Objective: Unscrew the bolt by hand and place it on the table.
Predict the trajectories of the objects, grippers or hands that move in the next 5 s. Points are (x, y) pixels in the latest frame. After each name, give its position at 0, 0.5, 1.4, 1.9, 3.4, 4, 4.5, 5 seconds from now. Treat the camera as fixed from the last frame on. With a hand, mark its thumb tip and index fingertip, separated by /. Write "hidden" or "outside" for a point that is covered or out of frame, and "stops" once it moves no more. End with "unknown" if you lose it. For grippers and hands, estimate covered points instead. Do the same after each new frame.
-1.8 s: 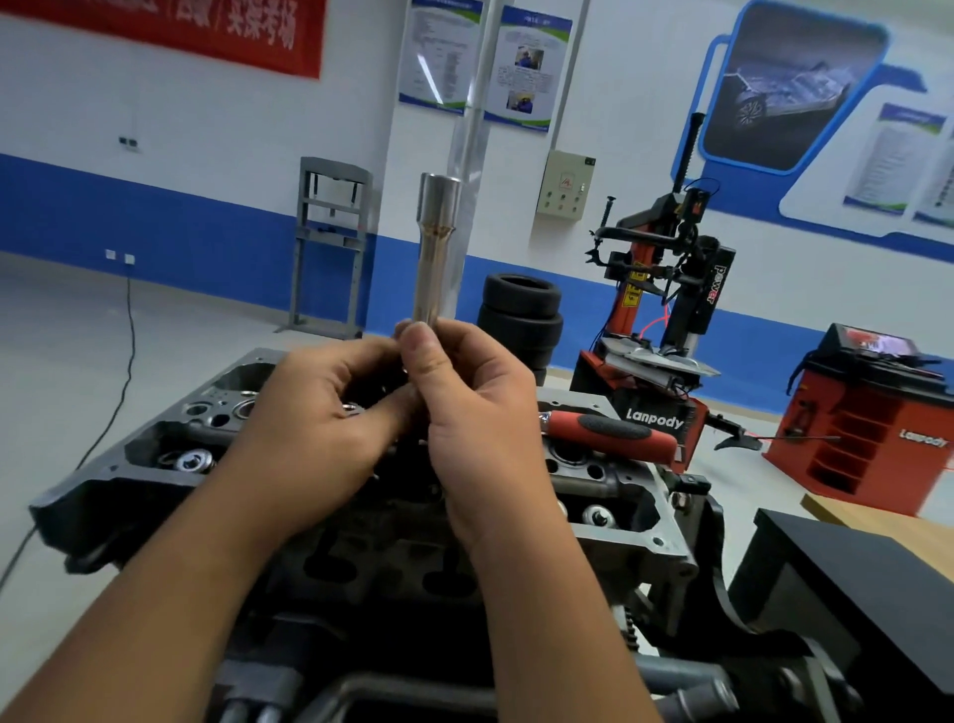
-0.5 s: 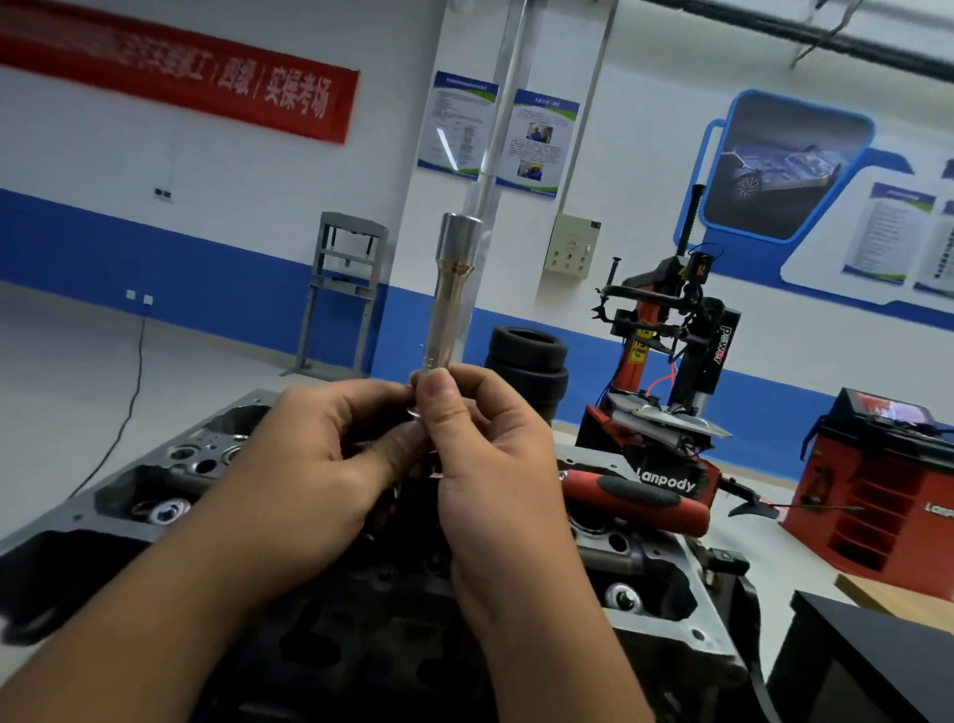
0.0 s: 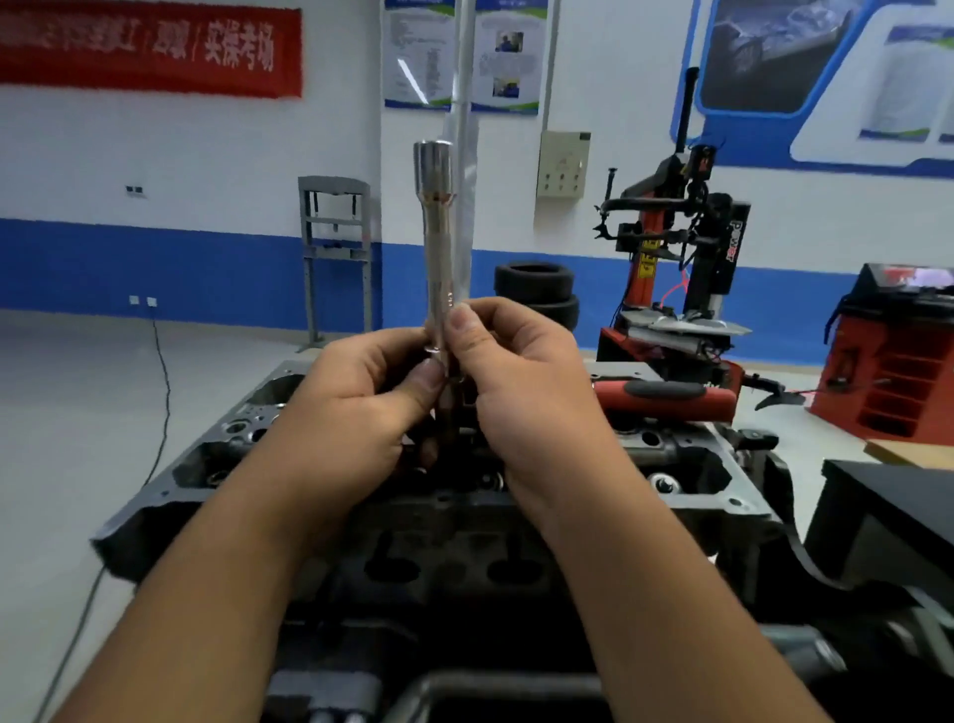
chrome socket extension bar: (438, 259) (449, 262) (452, 263) (444, 261) (463, 258) (461, 255) (455, 249) (457, 247)
left hand: (445, 361)/(482, 345) (452, 363)/(480, 363) (441, 368)/(469, 338) (452, 368)/(481, 366) (459, 378)/(487, 348) (460, 373)/(468, 342) (464, 380)/(469, 348) (453, 383)/(468, 352)
right hand: (450, 312)/(427, 333) (416, 308)/(408, 328) (447, 300)/(431, 330) (430, 304)/(410, 322) (432, 305)/(428, 325) (443, 302)/(422, 321) (448, 297)/(413, 322) (454, 292)/(416, 317)

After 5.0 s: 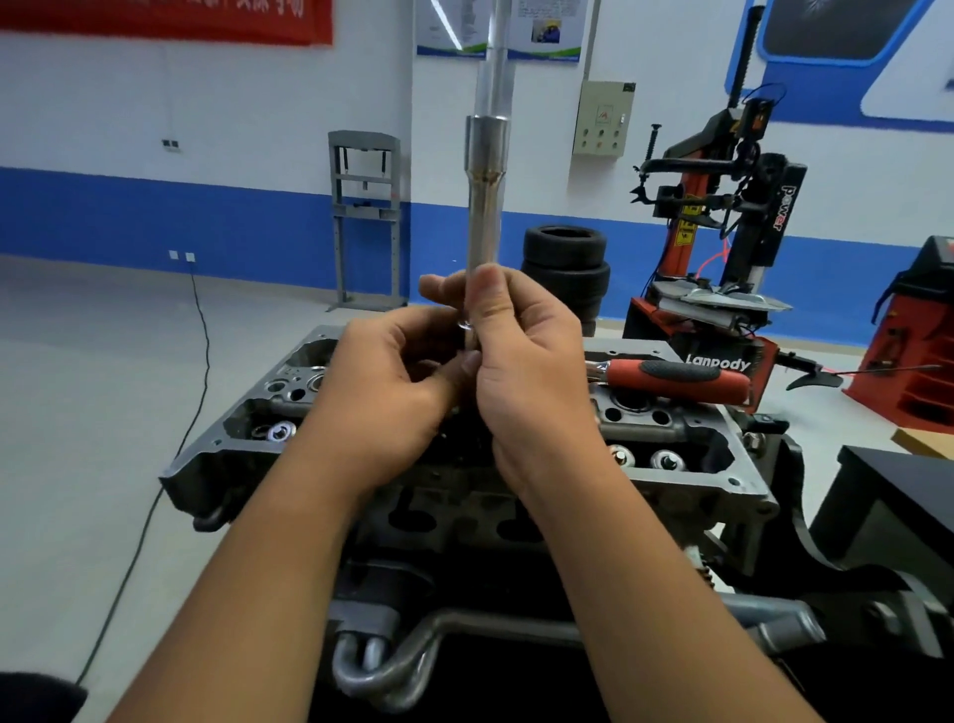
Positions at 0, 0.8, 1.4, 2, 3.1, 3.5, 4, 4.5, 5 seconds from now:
chrome socket extension bar: (483, 227) (494, 227) (482, 228) (471, 229) (481, 233) (482, 229) (483, 229) (462, 226) (460, 224)
left hand: (475, 355)/(490, 327) (483, 351)/(511, 324) (481, 355)/(497, 312) (476, 374)/(481, 326) (465, 361)/(500, 330) (481, 370)/(510, 344) (470, 362)/(493, 334) (471, 350)/(494, 330) (469, 343)/(496, 323)
right hand: (478, 270)/(442, 293) (465, 273)/(458, 294) (467, 276)/(454, 294) (470, 273)/(437, 298) (493, 253)/(438, 289) (463, 254)/(458, 284) (445, 262)/(466, 287) (444, 254)/(449, 280) (441, 249)/(459, 279)

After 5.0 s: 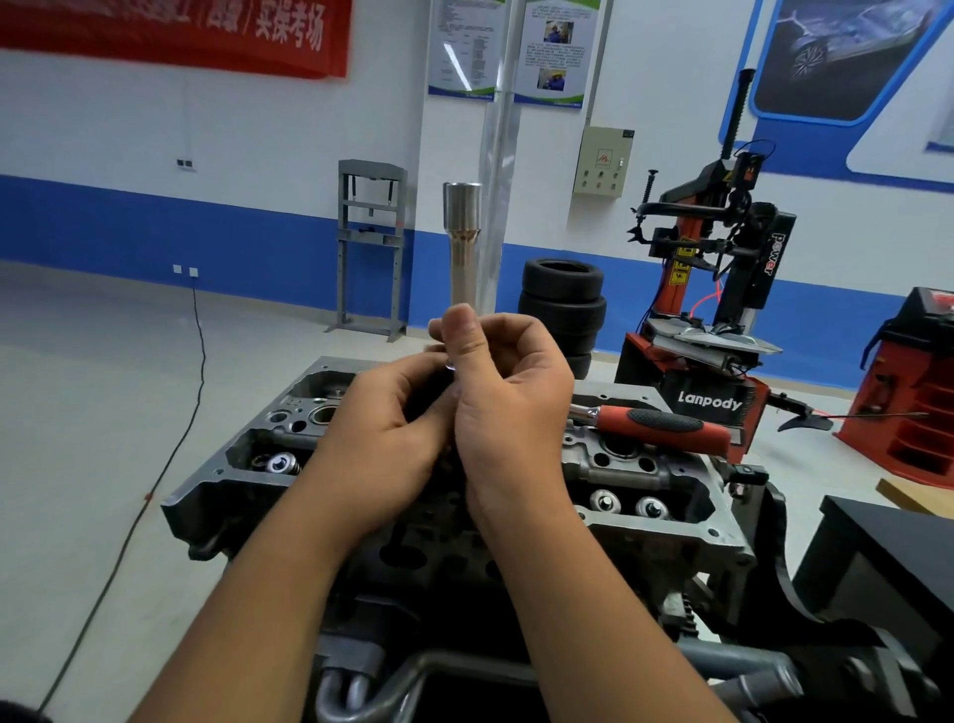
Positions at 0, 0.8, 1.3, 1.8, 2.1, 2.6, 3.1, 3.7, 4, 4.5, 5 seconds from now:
left hand: (467, 387)/(493, 369) (467, 406)/(475, 368) (464, 394)/(473, 368) (469, 407)/(474, 367) (467, 398)/(493, 361) (462, 409)/(492, 358) (467, 427)/(496, 383) (468, 424)/(485, 375) (469, 433)/(498, 374) (464, 413)/(487, 367) (462, 417)/(471, 370)
right hand: (446, 303)/(460, 328) (465, 315)/(433, 335) (472, 298)/(438, 327) (461, 294)/(433, 324) (453, 291)/(440, 319) (464, 284)/(448, 311) (468, 284)/(441, 314) (455, 293)/(438, 320) (449, 294)/(437, 339) (460, 311)/(447, 336) (455, 311)/(435, 334)

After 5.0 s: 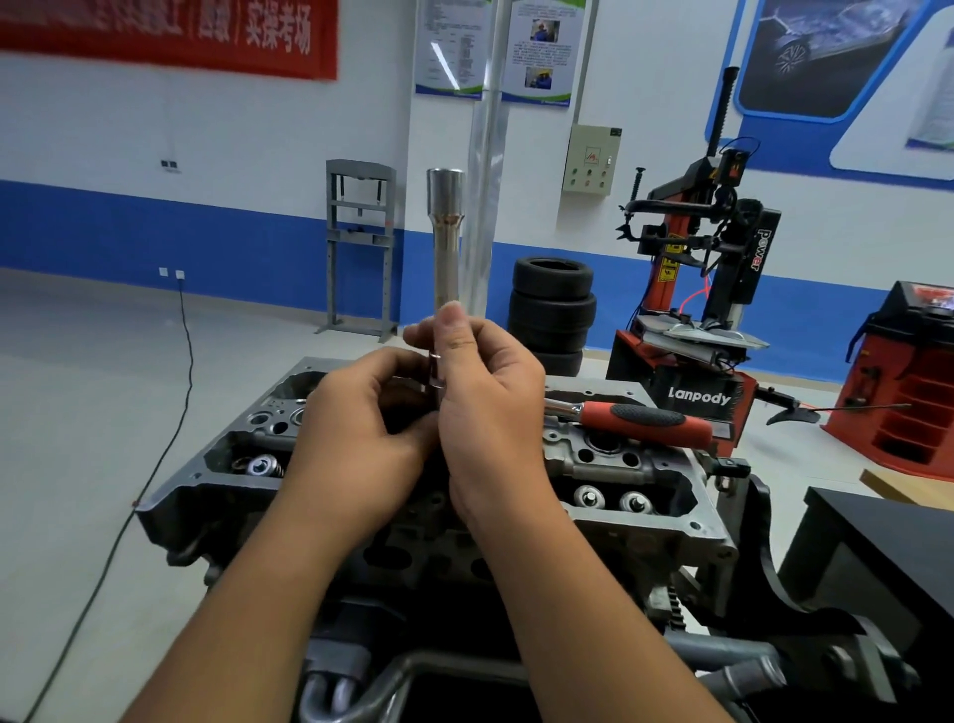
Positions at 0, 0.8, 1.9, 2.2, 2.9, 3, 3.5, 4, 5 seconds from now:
left hand: (445, 415)/(452, 367) (452, 419)/(467, 367) (455, 414)/(478, 382) (456, 399)/(468, 364) (449, 382)/(472, 365) (443, 391)/(466, 368) (449, 403)/(459, 370) (456, 418)/(447, 390) (448, 415)/(459, 373)
right hand: (434, 308)/(415, 332) (412, 326)/(443, 344) (404, 332)/(426, 346) (404, 325)/(424, 341) (438, 310)/(422, 332) (435, 311)/(408, 334) (434, 304)/(424, 323) (437, 298)/(433, 322) (430, 307)/(418, 337)

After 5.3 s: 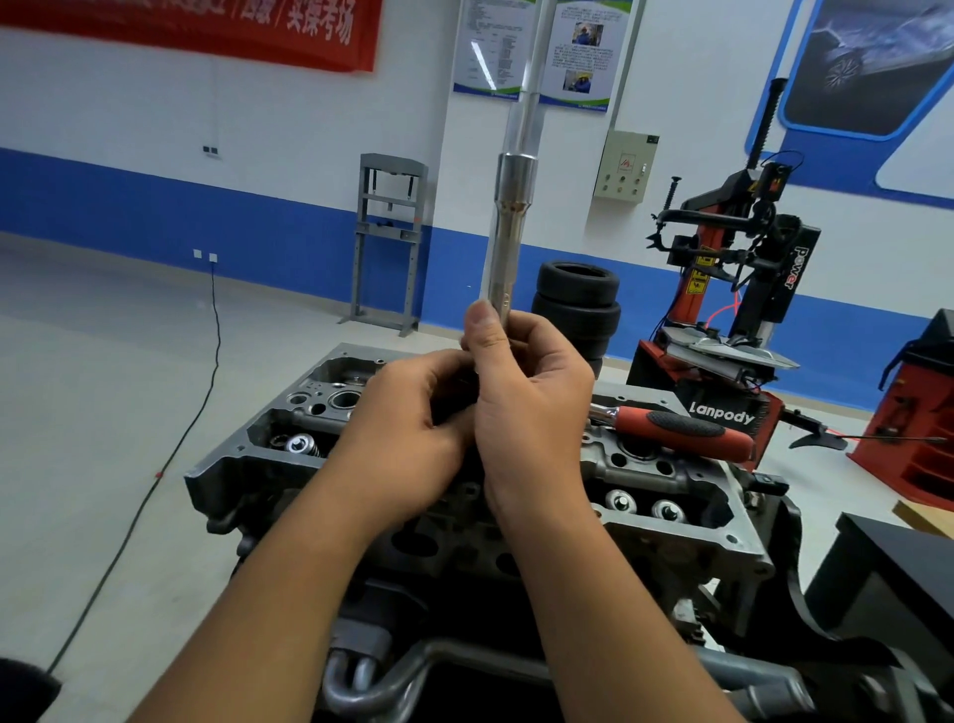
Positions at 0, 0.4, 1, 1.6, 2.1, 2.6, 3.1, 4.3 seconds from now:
chrome socket extension bar: (504, 262) (510, 262) (490, 259) (477, 258) (493, 258) (504, 257) (511, 259) (520, 260)
left hand: (489, 408)/(512, 365) (485, 407)/(504, 368) (486, 409)/(508, 372) (481, 402)/(507, 399) (485, 400)/(490, 376) (488, 398)/(507, 364) (490, 406)/(504, 368) (492, 404)/(516, 370)
right hand: (471, 302)/(467, 329) (489, 299)/(464, 331) (462, 309)/(468, 328) (440, 322)/(469, 328) (464, 311)/(479, 322) (459, 314)/(476, 326) (476, 307)/(480, 325) (467, 315)/(482, 329)

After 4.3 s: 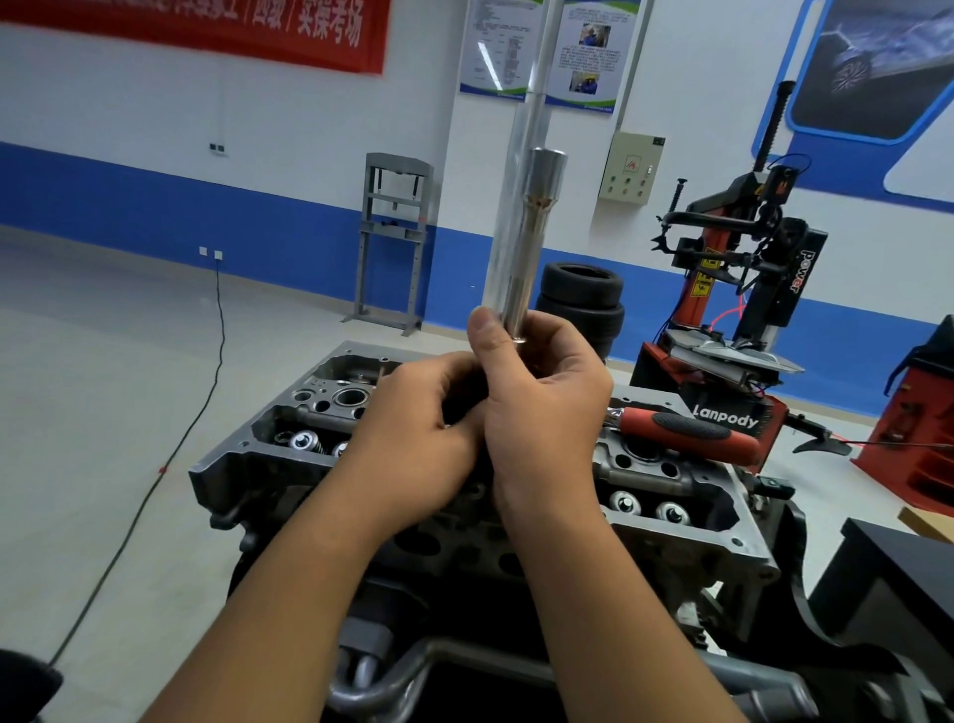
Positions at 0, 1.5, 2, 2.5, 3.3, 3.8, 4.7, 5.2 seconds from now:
chrome socket extension bar: (526, 259) (511, 256) (507, 256) (524, 259) stops
left hand: (496, 404)/(521, 370) (490, 402)/(501, 365) (488, 401)/(504, 364) (495, 403)/(501, 375) (500, 415)/(502, 355) (497, 419)/(510, 352) (502, 409)/(491, 358) (501, 404)/(513, 337)
right hand: (472, 313)/(487, 328) (464, 317)/(488, 323) (449, 327)/(490, 325) (474, 315)/(486, 325) (473, 319)/(496, 325) (469, 321)/(496, 326) (474, 319)/(498, 330) (476, 317)/(496, 331)

